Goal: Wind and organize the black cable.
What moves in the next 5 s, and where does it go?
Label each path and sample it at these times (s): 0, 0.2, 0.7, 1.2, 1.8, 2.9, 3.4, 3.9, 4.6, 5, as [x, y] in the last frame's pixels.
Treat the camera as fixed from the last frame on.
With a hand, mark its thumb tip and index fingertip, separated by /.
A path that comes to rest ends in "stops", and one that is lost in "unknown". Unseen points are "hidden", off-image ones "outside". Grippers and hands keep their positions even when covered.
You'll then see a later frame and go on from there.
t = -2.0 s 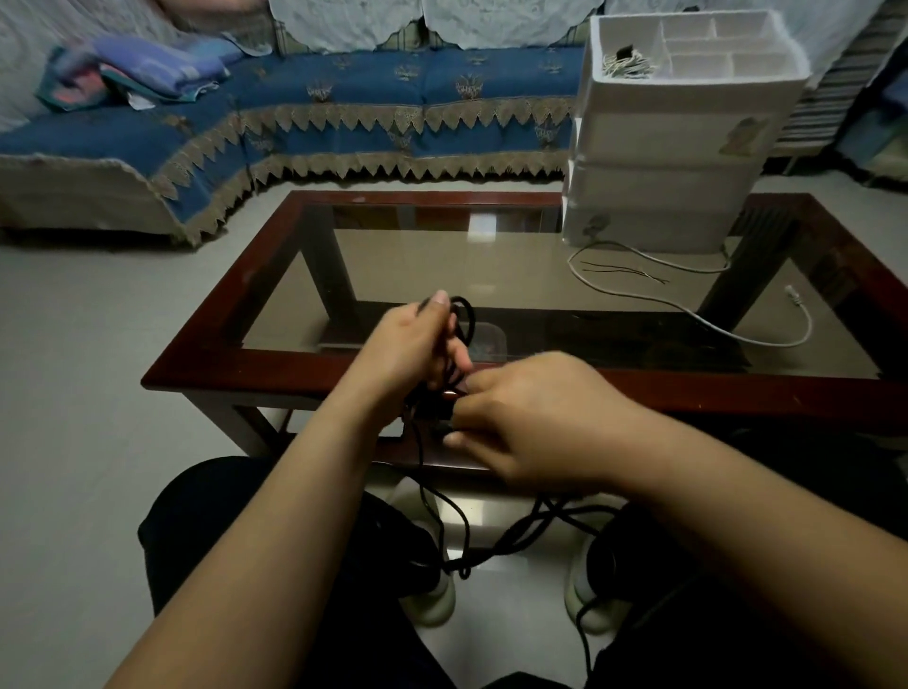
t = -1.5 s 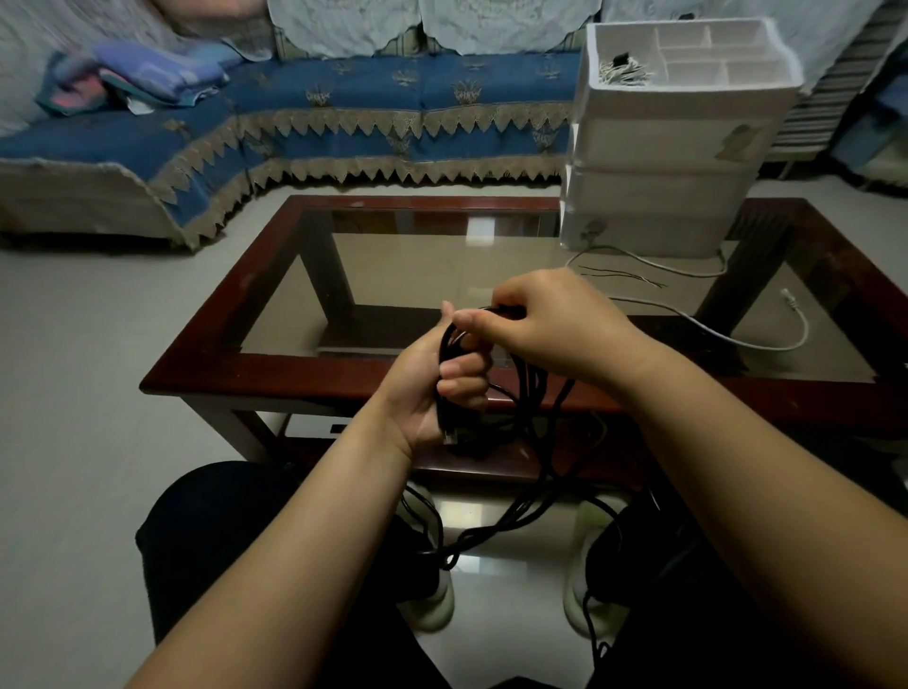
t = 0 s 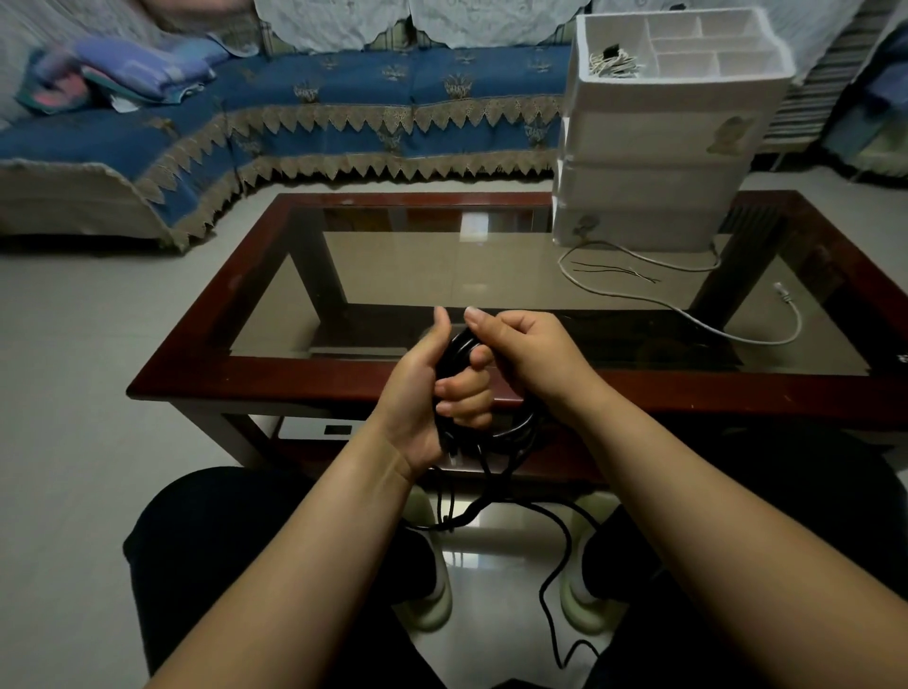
black cable: [490, 405] [479, 378] [393, 332] [431, 364] [493, 411] [487, 398] [497, 375] [493, 385] [466, 365] [366, 311]
left hand: [453, 310]/[482, 360] [433, 299]/[461, 334] [334, 290]/[355, 299] [396, 295]/[416, 328] [451, 302]/[482, 381] [446, 300]/[458, 368] [435, 278]/[474, 324] [456, 305]/[479, 358] [424, 315]/[427, 332] [320, 299]/[314, 303]
right hand: [467, 308]/[472, 353] [520, 280]/[479, 366] [553, 370]/[545, 385] [458, 428]/[462, 418] [451, 348]/[482, 348] [518, 346]/[486, 354] [520, 297]/[509, 332] [514, 307]/[522, 361] [508, 333]/[474, 365] [541, 429]/[544, 433]

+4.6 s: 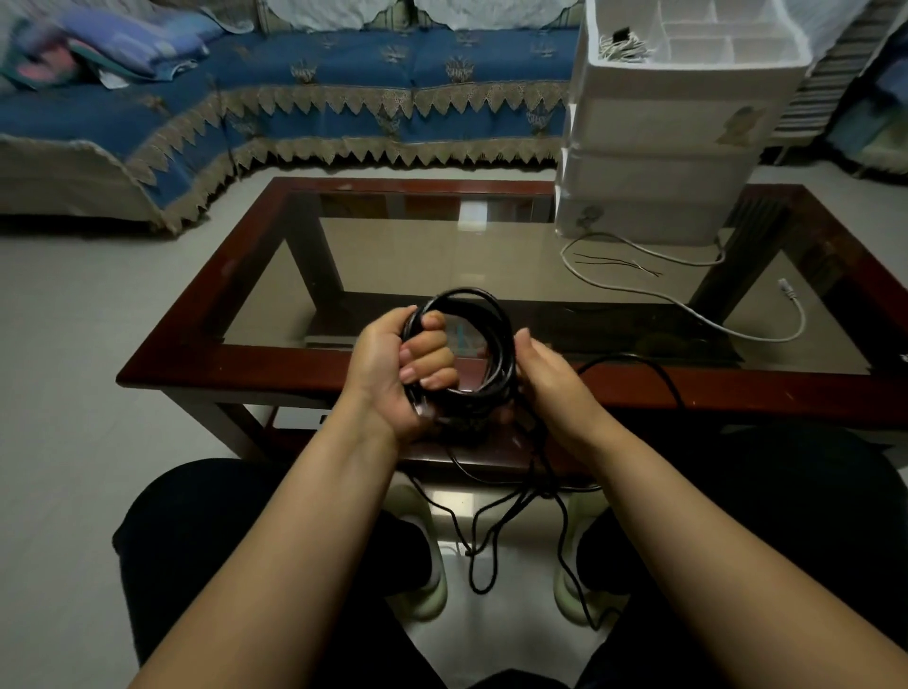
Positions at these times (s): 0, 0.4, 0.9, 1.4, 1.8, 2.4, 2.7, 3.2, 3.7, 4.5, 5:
black cable: [468, 358] [364, 300] [374, 305] [349, 304] [347, 316] [484, 400] [487, 391] [497, 394] [497, 383] [422, 316] [411, 345]
left hand: [425, 306]/[429, 324] [317, 287]/[311, 292] [333, 287]/[326, 293] [307, 291]/[297, 293] [293, 309]/[305, 306] [466, 319]/[482, 340] [464, 308]/[477, 334] [461, 303]/[476, 352] [488, 312]/[461, 350] [377, 286]/[376, 305] [365, 287]/[389, 313]
right hand: [512, 326]/[475, 359] [541, 424]/[545, 428] [477, 379]/[465, 386] [475, 355]/[489, 381] [497, 342]/[493, 341] [434, 353]/[436, 364] [444, 332]/[447, 326] [461, 313]/[483, 336] [513, 322]/[505, 357] [524, 368]/[507, 396] [495, 424]/[465, 406]

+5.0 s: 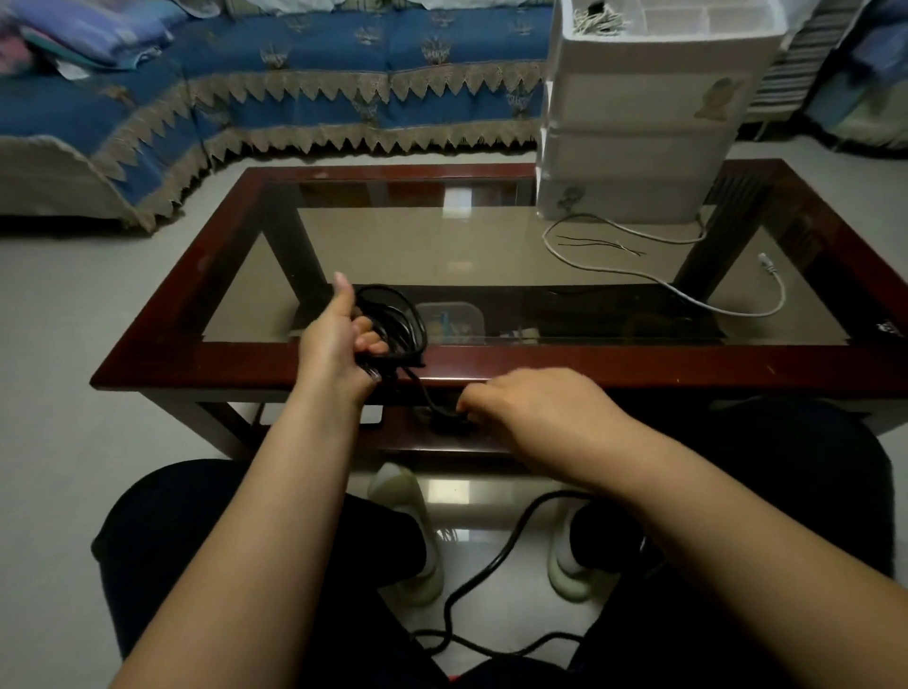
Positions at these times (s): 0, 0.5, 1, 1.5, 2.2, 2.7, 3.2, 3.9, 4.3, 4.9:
black cable: [390, 334] [479, 393] [487, 390] [489, 383] [499, 382] [447, 331] [361, 308] [451, 353] [488, 387] [489, 402]
left hand: [341, 276]/[367, 302] [470, 313]/[474, 363] [431, 288]/[468, 358] [453, 300]/[463, 351] [481, 303]/[487, 343] [408, 271]/[407, 306] [311, 290]/[303, 309] [415, 259]/[433, 317] [454, 285]/[481, 358] [510, 339]/[524, 371]
right hand: [478, 410]/[447, 394] [437, 341]/[443, 328] [451, 316]/[480, 320] [504, 331]/[471, 362] [522, 307]/[534, 367] [495, 316]/[459, 354] [538, 411]/[545, 400] [475, 389]/[454, 379] [466, 349]/[470, 341] [481, 345]/[495, 332]

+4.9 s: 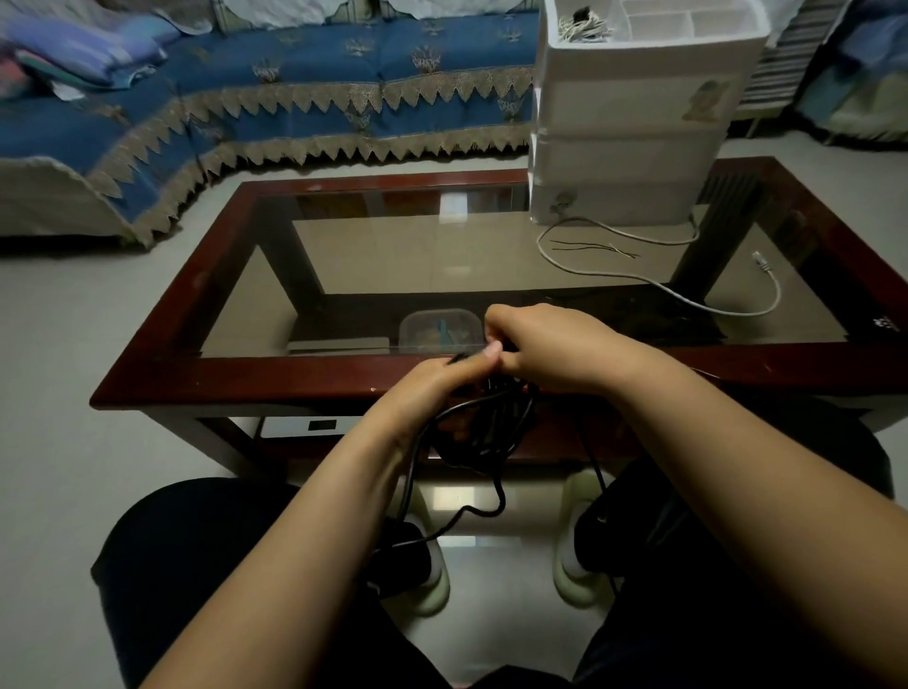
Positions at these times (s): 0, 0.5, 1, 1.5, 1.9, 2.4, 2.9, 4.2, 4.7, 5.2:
black cable: [485, 412] [452, 365] [476, 397] [475, 388] [418, 358] [361, 344] [397, 332] [448, 383] [394, 334] [377, 325]
left hand: [504, 349]/[519, 380] [432, 323]/[413, 342] [492, 353]/[485, 382] [440, 298]/[456, 373] [355, 286]/[387, 335] [289, 324]/[318, 343] [343, 262]/[364, 329] [418, 299]/[409, 364] [335, 294]/[351, 324] [310, 272]/[331, 317]
right hand: [476, 355]/[490, 342] [484, 481]/[496, 353] [521, 355]/[520, 337] [506, 367]/[504, 367] [546, 399]/[551, 377] [655, 334]/[614, 319] [588, 348]/[572, 350] [504, 341]/[512, 325] [554, 310]/[543, 310] [590, 389]/[595, 387]

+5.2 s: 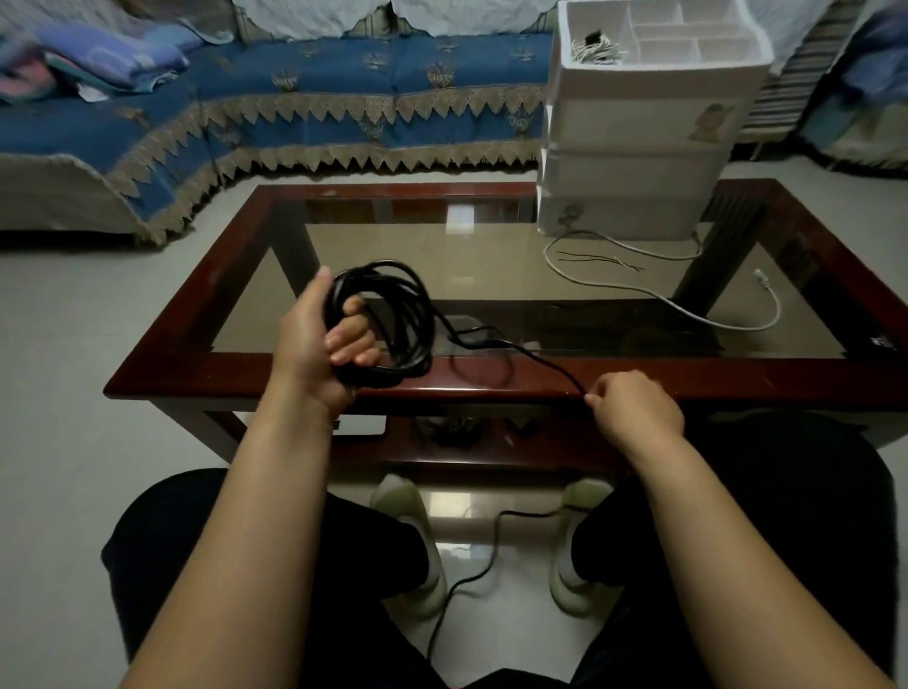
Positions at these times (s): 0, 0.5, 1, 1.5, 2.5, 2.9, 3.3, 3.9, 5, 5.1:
black cable: [389, 324] [422, 365] [332, 313] [355, 295] [350, 308] [394, 334] [459, 405] [494, 395] [451, 333] [448, 331]
left hand: [329, 269]/[348, 312] [389, 280]/[381, 355] [271, 293]/[283, 316] [273, 246]/[300, 287] [294, 290]/[301, 306] [320, 293]/[364, 319] [433, 282]/[460, 335] [451, 301]/[454, 366] [410, 283]/[428, 306] [405, 279]/[412, 313]
right hand: [592, 395]/[597, 394] [483, 332]/[500, 374] [547, 387]/[552, 382] [530, 407]/[533, 413] [532, 385]/[543, 390] [472, 403]/[466, 391] [419, 356]/[422, 365] [431, 344]/[496, 333] [506, 455]/[496, 359] [515, 406]/[518, 351]

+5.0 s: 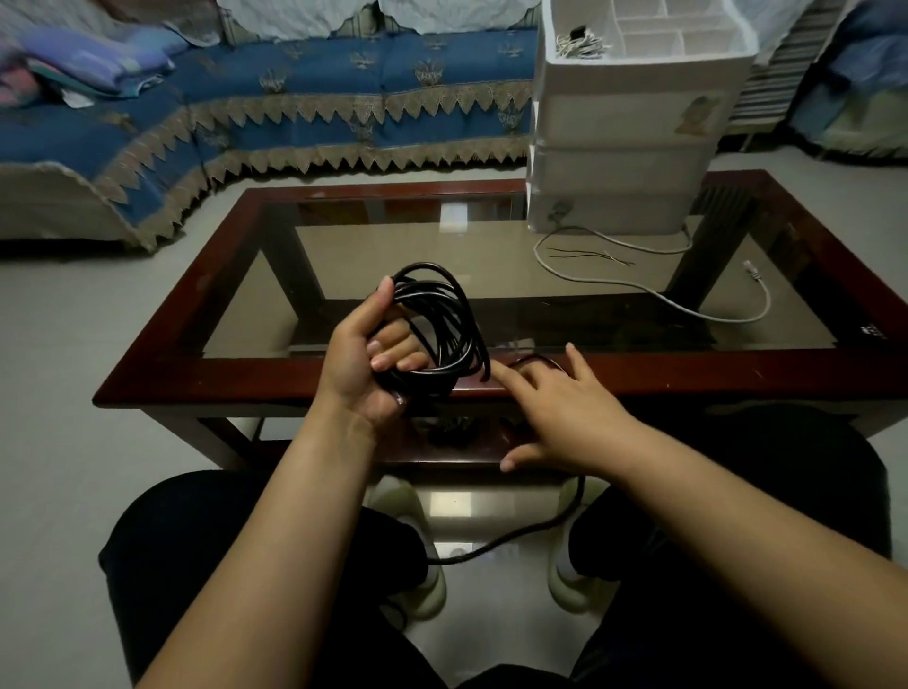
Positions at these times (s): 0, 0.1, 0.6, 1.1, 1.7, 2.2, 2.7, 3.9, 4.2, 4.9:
black cable: [437, 334] [436, 332] [464, 331] [452, 323] [440, 330] [400, 311] [404, 305] [483, 419] [491, 399] [443, 389]
left hand: [395, 285]/[414, 308] [390, 281]/[398, 315] [412, 279]/[411, 319] [397, 279]/[401, 316] [387, 273]/[398, 317] [330, 280]/[353, 314] [386, 273]/[406, 319] [466, 345]/[471, 394] [464, 299]/[475, 385] [475, 361]/[468, 375]
right hand: [498, 454]/[486, 359] [506, 405]/[508, 350] [550, 348]/[531, 301] [505, 353]/[489, 356] [514, 331]/[515, 371] [536, 354]/[533, 350] [439, 406]/[442, 401] [445, 390]/[434, 342] [498, 312]/[521, 325] [487, 293]/[498, 301]

